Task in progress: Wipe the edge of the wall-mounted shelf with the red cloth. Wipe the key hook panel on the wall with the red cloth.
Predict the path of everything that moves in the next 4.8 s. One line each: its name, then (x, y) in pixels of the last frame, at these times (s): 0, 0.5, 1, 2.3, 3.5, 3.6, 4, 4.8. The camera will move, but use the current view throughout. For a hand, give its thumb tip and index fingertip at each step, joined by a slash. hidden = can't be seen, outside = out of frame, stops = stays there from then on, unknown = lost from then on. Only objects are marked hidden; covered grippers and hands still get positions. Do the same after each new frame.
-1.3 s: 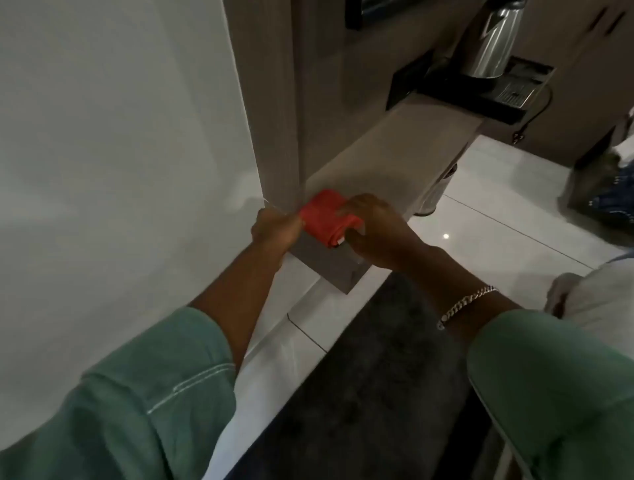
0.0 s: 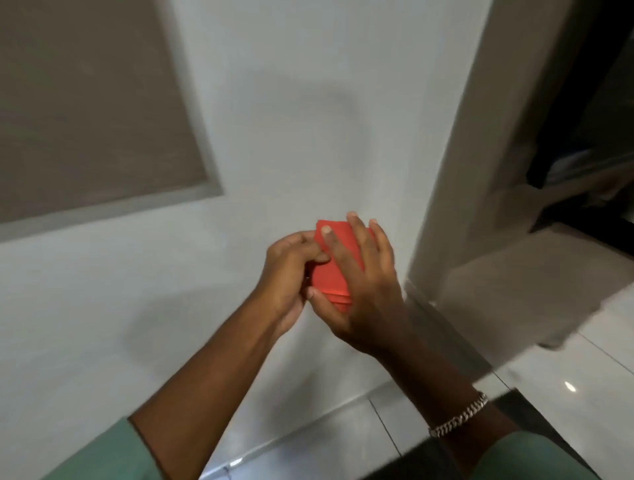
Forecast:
folded red cloth: (337, 263) outside outside outside outside outside outside outside
left hand: (317, 261)/(329, 243) outside outside outside outside outside outside outside
right hand: (301, 286)/(318, 228) outside outside outside outside outside outside outside

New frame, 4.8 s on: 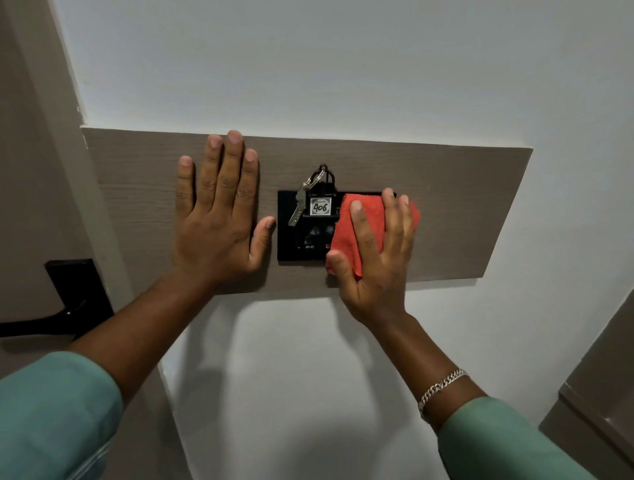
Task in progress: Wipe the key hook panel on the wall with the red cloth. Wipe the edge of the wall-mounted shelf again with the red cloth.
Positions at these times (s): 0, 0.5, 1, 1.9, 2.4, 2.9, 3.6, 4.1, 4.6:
folded red cloth: (369, 232) (372, 260) (344, 239) (331, 248) (336, 258) (350, 247) (346, 243) (351, 261) (524, 368)
left hand: (268, 208)/(244, 145) (269, 208)/(245, 146) (268, 208)/(245, 145) (269, 208)/(244, 146) (268, 208)/(245, 146) (269, 209)/(245, 147) (265, 209)/(242, 151) (344, 256)/(307, 238) (518, 346)/(513, 332)
right hand: (332, 246)/(359, 202) (350, 275)/(361, 235) (301, 258)/(329, 209) (289, 259)/(313, 217) (301, 267)/(323, 226) (317, 252)/(345, 213) (305, 256)/(339, 209) (324, 277)/(372, 213) (553, 401)/(519, 361)

